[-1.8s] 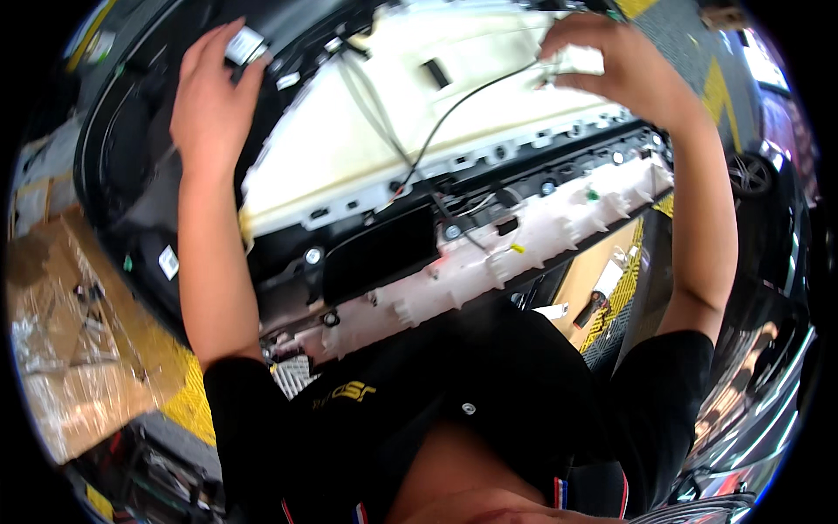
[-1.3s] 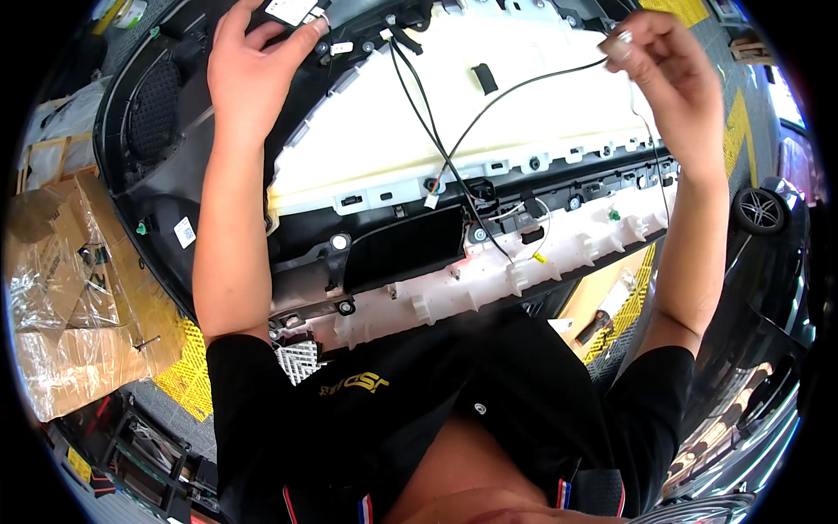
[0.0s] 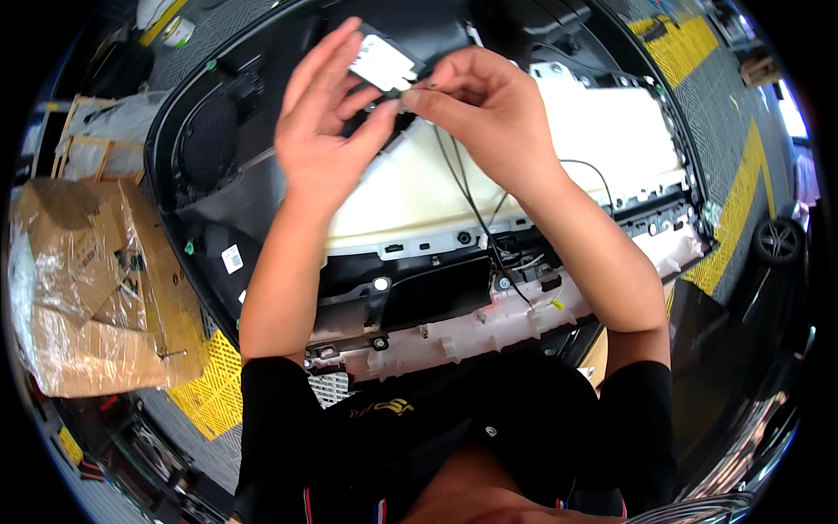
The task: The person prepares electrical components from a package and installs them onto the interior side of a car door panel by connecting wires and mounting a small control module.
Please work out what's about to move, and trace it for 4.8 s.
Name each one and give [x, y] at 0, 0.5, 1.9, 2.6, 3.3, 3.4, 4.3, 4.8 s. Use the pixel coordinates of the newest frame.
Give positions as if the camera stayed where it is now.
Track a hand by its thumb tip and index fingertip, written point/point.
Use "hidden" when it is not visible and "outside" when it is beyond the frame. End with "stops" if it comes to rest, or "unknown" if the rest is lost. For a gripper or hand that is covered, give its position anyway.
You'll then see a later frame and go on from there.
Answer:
small black control module with white label: [384, 63] [296, 59] [266, 68] [246, 91] hidden hidden hidden [243, 114]
long black cable with white connectors: [576, 162] [537, 148] [521, 107] [475, 70] [327, 98] [328, 98] [350, 124] hidden
black lead wire with white plug: [471, 203] [471, 203] [471, 203] [471, 203] [471, 203] [471, 203] [464, 162] [458, 161]
short white wire with connector: [474, 35] [474, 35] [474, 35] [474, 35] hidden hidden [434, 53] outside
left hand: [388, 103]/[357, 35] [317, 77]/[300, 36] [303, 76]/[265, 56] [269, 89]/[229, 80] [295, 102]/[277, 66] [334, 101]/[324, 53] [226, 102]/[240, 86] [332, 23]/[349, 6]
right hand: [413, 97]/[428, 92] [373, 95]/[379, 63] [610, 252]/[622, 246] [664, 102]/[659, 87] [626, 93]/[621, 72] [615, 106]/[612, 83] [457, 31]/[458, 20] [445, 2]/outside

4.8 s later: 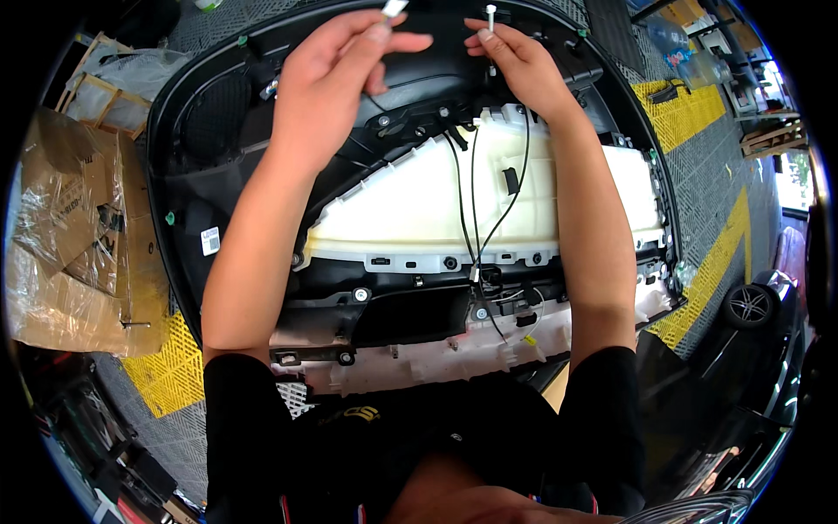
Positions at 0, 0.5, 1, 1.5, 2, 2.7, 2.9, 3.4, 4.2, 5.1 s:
long black cable with white connectors: hidden hidden hidden hidden hidden hidden [531, 36] hidden hidden [560, 109]
black lead wire with white plug: [460, 190] [453, 188] [449, 185] [448, 186] [447, 184] [444, 187] [446, 185] [448, 200] [456, 208] [456, 201]
short white wire with connector: [491, 26] [486, 17] [471, 27] [468, 34] [466, 41] [475, 32] [458, 26] hidden hidden [481, 42]
left hand: [380, 29]/[398, 16] [457, 12]/[463, 0] [449, 35]/[450, 22] [450, 38]/[453, 26] [451, 45]/[454, 34] [434, 29]/[437, 15] [414, 12]/outside [405, 7]/[410, 1] [412, 16]/[413, 3] [419, 22]/[420, 3]
right hand: [483, 34]/[468, 23] [497, 20]/[479, 21] [478, 31]/[472, 26] [476, 34]/[471, 33] [469, 40]/[468, 40] [503, 17]/[497, 24] [538, 21]/[527, 22] [568, 8]/[557, 19] [548, 83]/[540, 58] [629, 117]/[630, 107]

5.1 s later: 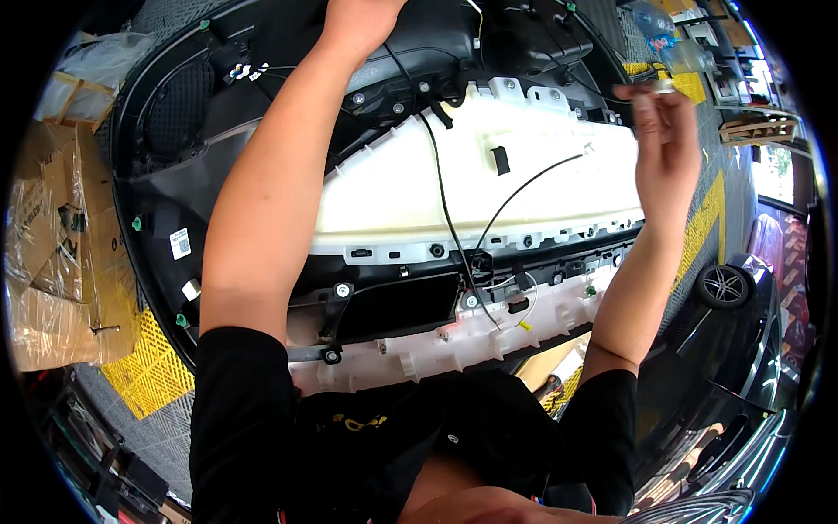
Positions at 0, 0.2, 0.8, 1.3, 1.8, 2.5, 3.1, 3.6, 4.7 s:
long black cable with white connectors: [589, 89] [669, 95] [694, 219] [562, 34] [521, 121] [566, 71] [563, 59] [573, 62] [580, 82]
black lead wire with white plug: [439, 177] [435, 173] [430, 173] [432, 172] [462, 183] [462, 206] stops
short white wire with connector: [474, 9] [471, 7] outside [470, 9] hidden hidden hidden hidden hidden
thin black wire with white plug: [521, 189] [521, 189] [521, 189] [521, 189] [521, 189] [472, 202] [484, 200] [484, 201] [477, 209]
left hand: outside outside outside outside outside [501, 111]/[505, 92] [517, 113]/[530, 98] [526, 130]/[538, 111] [525, 150]/[526, 133]
right hand: [637, 102]/[639, 92] [735, 130]/[733, 120] [791, 386]/[783, 396] [730, 136]/[729, 129] [567, 203]/[576, 187] [573, 146]/[560, 118] [559, 123]/[564, 108] [563, 128]/[565, 109] [561, 153]/[566, 139]

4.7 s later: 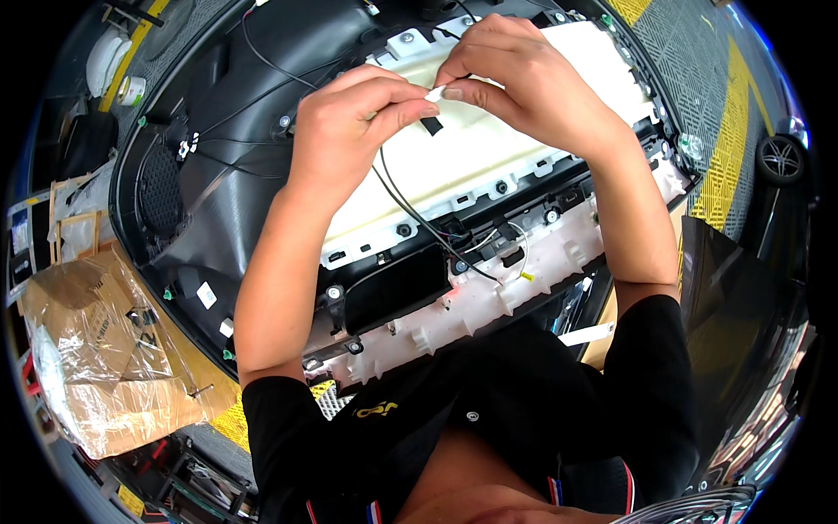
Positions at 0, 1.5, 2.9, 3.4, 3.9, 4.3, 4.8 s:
small black control module with white label: [175, 147] [180, 149] hidden hidden hidden outside hidden
long black cable with white connectors: [465, 9] outside hidden hidden hidden [494, 65] [475, 65]
black lead wire with white plug: [388, 190] [388, 190] hidden hidden hidden [505, 115] [471, 102]
thin black wire with white plug: [397, 190] [562, 170] stops
left hand: [427, 110]/[421, 95] [185, 131]/[174, 136] unknown
right hand: [450, 96]/[451, 79] outside [534, 17]/[541, 4] [560, 21]/[555, 1] [749, 87]/[737, 50] unknown

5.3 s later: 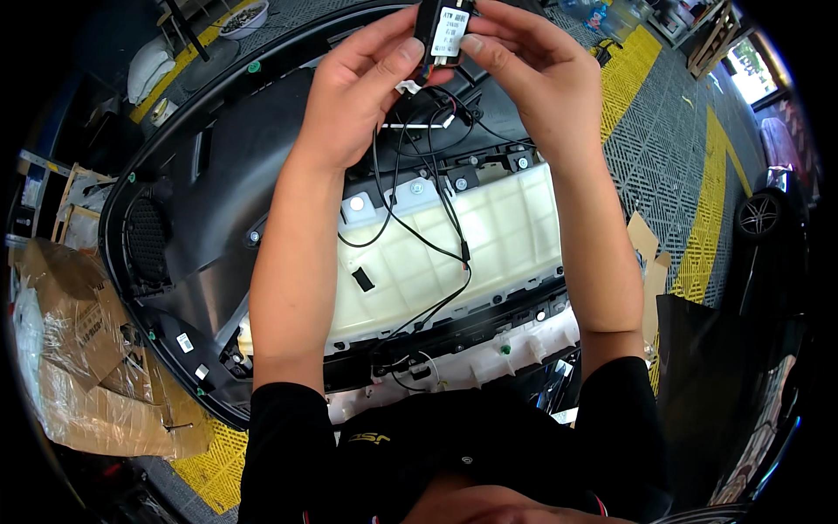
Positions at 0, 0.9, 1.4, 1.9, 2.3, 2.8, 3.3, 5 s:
small black control module with white label: [446, 29] [450, 39] [440, 51] [427, 44] [435, 39] [441, 40] [448, 39] hidden
long black cable with white connectors: [443, 190] [447, 187] [446, 192] [445, 191] [458, 191] [467, 194] [463, 196] [406, 172]
black lead wire with white plug: [406, 227] [421, 218] [417, 268] [416, 263] [418, 254] [420, 253] [420, 253] hidden
left hand: [412, 43]/[424, 11] [435, 56]/[422, 8] [435, 52]/[426, 14] [443, 66]/[424, 16] [453, 71]/[429, 16] stops
right hand: [466, 40]/[471, 7] [467, 42]/[468, 8] [463, 38]/[465, 11] [465, 41]/[463, 20] [480, 45]/[475, 25] [491, 46]/[481, 22] [496, 43]/[486, 25] [657, 286]/[638, 269]

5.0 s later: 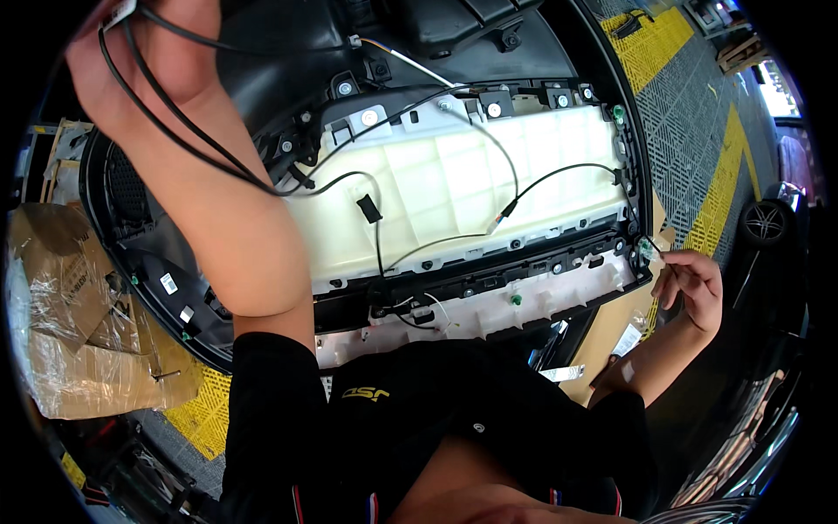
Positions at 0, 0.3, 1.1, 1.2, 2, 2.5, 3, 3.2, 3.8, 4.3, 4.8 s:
small black control module with white label: hidden hidden [562, 7] [617, 1] [483, 54] [469, 56] [467, 71] [466, 72] [483, 69] [483, 69] [483, 62]
long black cable with white connectors: [419, 102] [477, 147] [462, 142] [465, 135] [434, 123] [435, 123] [439, 123] [437, 118] [437, 110] [469, 122] [489, 133]
black lead wire with white plug: hidden [377, 212] [352, 224] [351, 207] [323, 211] [329, 215] [342, 211] [336, 206] [327, 218] [356, 206] [480, 165]
right hand: [679, 261]/[663, 240] [685, 251]/[688, 211] [574, 5]/outside outside [487, 57]/[501, 39] [476, 57]/[495, 38] [470, 72]/[502, 57] [471, 74]/[498, 64] [488, 70]/[513, 65] [490, 75]/[507, 66] [506, 53]/[515, 52]

